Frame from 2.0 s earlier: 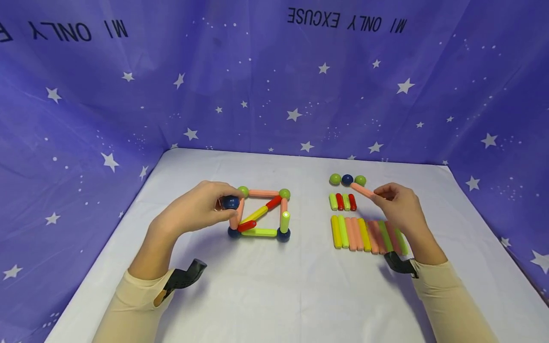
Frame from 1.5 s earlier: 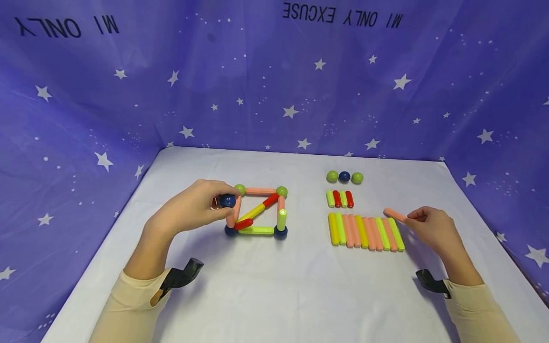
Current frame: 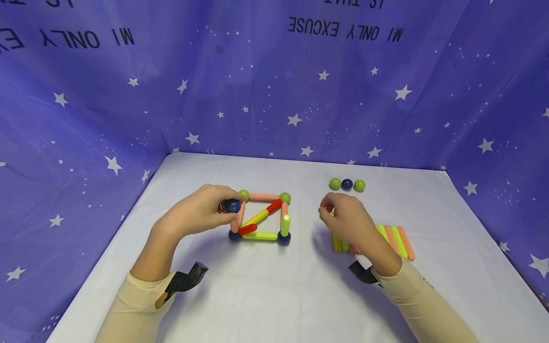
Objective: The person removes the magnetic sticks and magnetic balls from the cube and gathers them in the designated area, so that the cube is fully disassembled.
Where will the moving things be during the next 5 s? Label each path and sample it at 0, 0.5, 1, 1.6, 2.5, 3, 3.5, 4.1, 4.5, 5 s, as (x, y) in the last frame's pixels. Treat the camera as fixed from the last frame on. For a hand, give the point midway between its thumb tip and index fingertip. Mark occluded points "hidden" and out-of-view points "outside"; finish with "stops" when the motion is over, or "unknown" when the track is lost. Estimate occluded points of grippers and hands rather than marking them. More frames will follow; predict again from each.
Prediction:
long lime magnetic stick: (286, 226) (285, 225) (289, 227) (301, 243) (369, 221) (409, 231) (412, 238) stops
left hand: (239, 214) (239, 214) (239, 213) (239, 213) (243, 217) (241, 217) (237, 216) (234, 224) stops
right hand: (322, 210) (280, 217) (284, 227) (302, 247) (373, 226) (414, 237) (417, 242) (384, 217) (319, 205) (232, 215)

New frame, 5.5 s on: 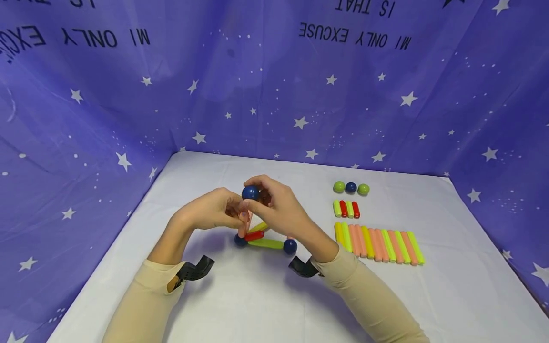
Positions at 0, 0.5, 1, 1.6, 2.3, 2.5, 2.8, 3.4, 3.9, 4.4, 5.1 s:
dark blue magnetic ball: (250, 193) (302, 179) (346, 177) (378, 182) (376, 190) stops
long pink magnetic stick: (243, 226) (245, 228) (245, 227) (245, 227) (246, 227) (248, 226) (252, 227) (258, 242) (264, 257) (309, 250) (425, 241)
left hand: (243, 225) (245, 230) (242, 240) (240, 243) (241, 243) (243, 241) (247, 243) (248, 244) (252, 245) (251, 245) (247, 242)
right hand: (243, 196) (297, 179) (341, 176) (375, 184) (380, 188) (380, 181) (329, 183) (247, 233) (258, 257) (314, 254) (428, 243)

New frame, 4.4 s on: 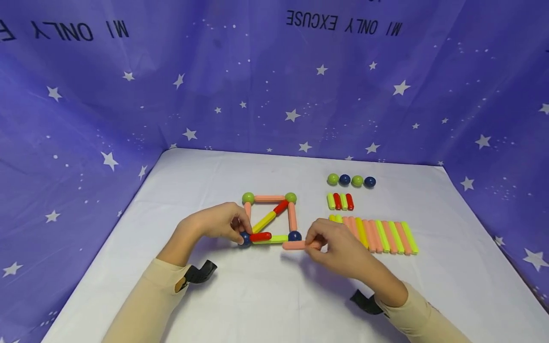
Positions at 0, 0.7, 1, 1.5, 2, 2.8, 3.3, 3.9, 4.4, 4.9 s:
long pink magnetic stick: (300, 245) (418, 231) (416, 239) stops
short red magnetic stick: (261, 236) (261, 236) (261, 236) (261, 236) (253, 236) (331, 195) (356, 199) stops
right hand: (306, 248) (421, 232) (421, 242) (339, 218) (249, 241) (333, 199) (357, 203) (317, 210) (284, 240) (284, 246)

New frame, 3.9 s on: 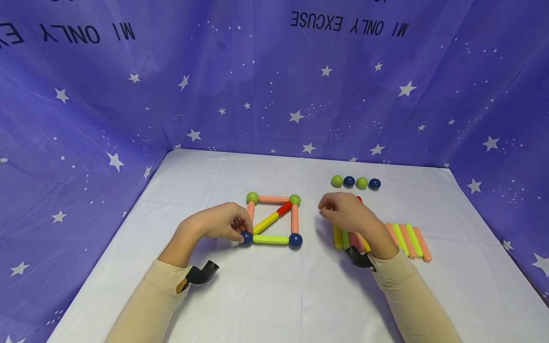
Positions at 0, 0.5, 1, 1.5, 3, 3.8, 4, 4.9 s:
dark blue magnetic ball: (295, 241) (294, 238) (301, 233) (309, 229) (392, 178) (385, 184) stops
right hand: (321, 212) (288, 242) (288, 248) (304, 235) (390, 178) (388, 180) (379, 176) (290, 215)

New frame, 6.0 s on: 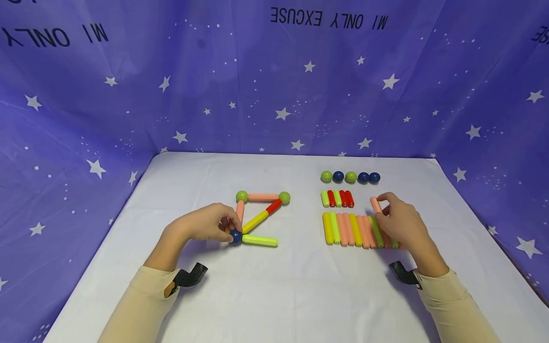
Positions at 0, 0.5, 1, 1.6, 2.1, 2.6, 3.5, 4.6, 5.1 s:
long pink magnetic stick: (378, 210) (416, 226) (417, 229) stops
long lime magnetic stick: (260, 241) (260, 241) (260, 241) (260, 241) (254, 242) (263, 246) (363, 206) (428, 237) (427, 236)
right hand: (377, 208) (422, 226) unknown

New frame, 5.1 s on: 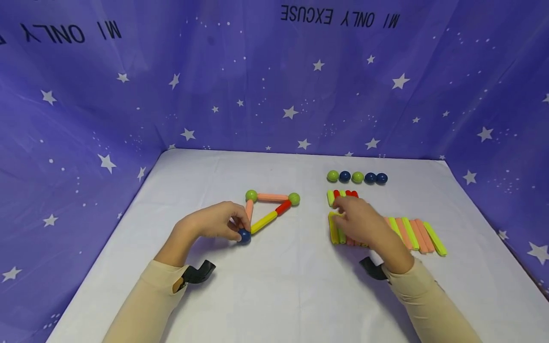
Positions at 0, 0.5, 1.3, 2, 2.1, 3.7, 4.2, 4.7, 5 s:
long yellow magnetic stick: (263, 222) (263, 224) (266, 238) (323, 211) (341, 206) (443, 245) (440, 237) stops
right hand: (333, 214) (265, 224) (265, 243) (321, 215) (340, 208) (434, 229) (337, 201) (281, 210) (280, 214)

